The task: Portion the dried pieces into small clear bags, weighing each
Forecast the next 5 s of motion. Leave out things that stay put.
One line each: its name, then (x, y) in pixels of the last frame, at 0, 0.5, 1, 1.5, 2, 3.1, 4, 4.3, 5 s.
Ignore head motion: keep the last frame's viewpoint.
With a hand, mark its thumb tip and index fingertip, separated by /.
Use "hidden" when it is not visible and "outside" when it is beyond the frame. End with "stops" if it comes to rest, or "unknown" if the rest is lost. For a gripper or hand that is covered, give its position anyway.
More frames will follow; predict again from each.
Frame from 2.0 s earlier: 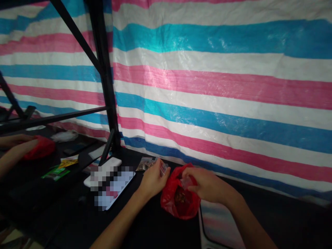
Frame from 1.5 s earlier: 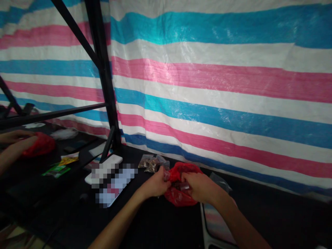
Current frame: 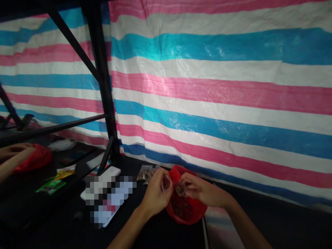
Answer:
small clear zip bag: (166, 183) (168, 186) (168, 185) (169, 187) (163, 182) hidden (161, 242) (164, 207) (162, 203)
red plastic bag of dried pieces: (185, 197) (185, 197) (185, 197) (185, 197) (185, 197) hidden (174, 201) stops
small clear scoop cup: (181, 188) (175, 182) (178, 179) (175, 177) (184, 194) (177, 208) (183, 207) (180, 197) (174, 194)
left hand: (170, 183)/(170, 181) (175, 187)/(174, 184) (178, 184)/(174, 180) (178, 184)/(174, 183) (166, 181)/(164, 178) unknown
right hand: (184, 193)/(181, 188) (180, 189)/(172, 185) (181, 184)/(173, 177) (180, 181)/(172, 173) (189, 201)/(180, 191) (179, 217)/(174, 207) (179, 214)/(174, 204) (182, 201)/(178, 193) (175, 200)/(170, 190)

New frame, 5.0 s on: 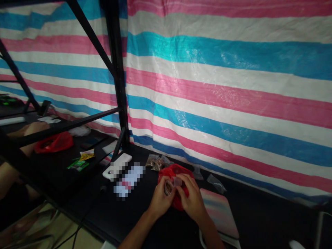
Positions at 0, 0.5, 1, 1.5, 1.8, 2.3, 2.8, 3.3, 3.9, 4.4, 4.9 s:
small clear scoop cup: (178, 182) (172, 188) (178, 189) (181, 186) (182, 186) (181, 185) (181, 185) (180, 185) (179, 184) (174, 185) (174, 186)
left hand: (176, 187)/(173, 185) (170, 189)/(165, 176) (167, 185)/(168, 182) (167, 185)/(168, 180) (169, 190)/(171, 180) (168, 187)/(169, 177) (169, 187)/(170, 178) (170, 186)/(172, 180) (175, 189)/(172, 180) (174, 193)/(174, 185) (171, 192)/(173, 188)
right hand: (179, 186)/(175, 178) (171, 191)/(169, 189) (180, 193)/(175, 187) (180, 189)/(178, 184) (181, 188)/(178, 183) (182, 188)/(178, 182) (183, 189)/(176, 183) (182, 189)/(175, 182) (181, 186)/(175, 187) (175, 187)/(172, 184) (173, 188)/(174, 176)

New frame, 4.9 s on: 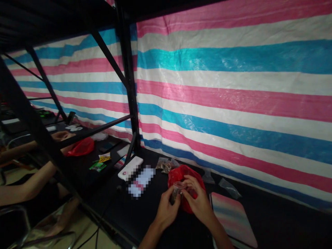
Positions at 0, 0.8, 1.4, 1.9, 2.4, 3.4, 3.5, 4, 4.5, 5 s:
small clear zip bag: (176, 192) (186, 192) (185, 198) (186, 199) (186, 199) (187, 201) (186, 200) (184, 194) (222, 201) (232, 218)
left hand: (182, 191)/(184, 187) (186, 180)/(188, 189) (187, 183)/(185, 192) (187, 186)/(184, 193) (189, 185)/(186, 193) (190, 189)/(189, 194) (190, 190)/(189, 194) (184, 185)/(183, 189) unknown
right hand: (183, 187)/(184, 176) (195, 180)/(191, 176) (191, 184)/(188, 179) (190, 185)/(186, 178) (191, 187)/(187, 176) (190, 187)/(187, 175) (190, 186)/(188, 174) (190, 184)/(188, 179) (224, 187)/(220, 185) (269, 214)/(264, 209)

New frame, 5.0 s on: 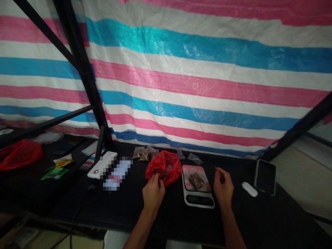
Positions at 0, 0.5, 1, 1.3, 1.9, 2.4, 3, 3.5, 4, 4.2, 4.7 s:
small clear zip bag: (196, 181) (196, 181) (198, 179) (197, 174) (169, 181) (172, 181) (175, 179) (197, 177) stops
red plastic bag of dried pieces: (164, 169) (162, 180) stops
left hand: (158, 180)/(161, 177) (159, 196)/(163, 193) (150, 185)/(154, 175) (149, 188)/(153, 175) (147, 191)/(152, 177) (147, 190)/(152, 178) stops
right hand: (216, 170)/(214, 167) (221, 172)/(217, 170) (196, 178)/(199, 170) (193, 175)/(193, 167) (166, 182)/(161, 174) (169, 182)/(164, 175) (171, 180)/(171, 172) (196, 175)/(197, 167) (221, 179)/(219, 177) (219, 180)/(217, 178) (214, 179)/(212, 178)

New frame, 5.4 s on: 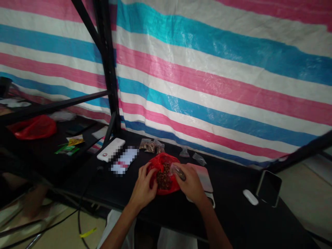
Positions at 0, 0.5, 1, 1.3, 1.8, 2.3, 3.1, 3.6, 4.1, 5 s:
small clear zip bag: (178, 172) (174, 172) (204, 174) (199, 177) (199, 177) (199, 177) (196, 169) (174, 169) (174, 169) (185, 169)
right hand: (177, 173)/(173, 165) (172, 172)/(168, 166) (198, 172)/(199, 166) (207, 176)/(208, 169) (222, 181)/(222, 177) (219, 180)/(218, 177) (193, 170)/(192, 163) (172, 170)/(168, 158) (172, 169)/(168, 158) (181, 168)/(181, 160)

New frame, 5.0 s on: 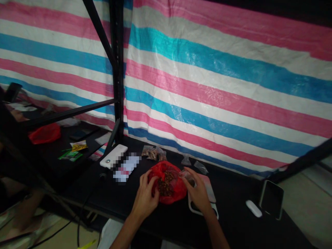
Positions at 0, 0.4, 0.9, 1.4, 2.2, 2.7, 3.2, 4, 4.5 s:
small clear zip bag: (188, 177) (201, 187) (203, 188) (203, 188) (201, 178) (175, 176) (175, 176) (200, 185) (203, 187)
right hand: (184, 177)/(183, 168) (201, 186)/(203, 174) (228, 196)/(227, 190) (226, 196)/(224, 190) (198, 178)/(197, 172) (175, 178)/(168, 168) (175, 177)/(169, 169) (201, 182)/(200, 173) (225, 194)/(225, 186)

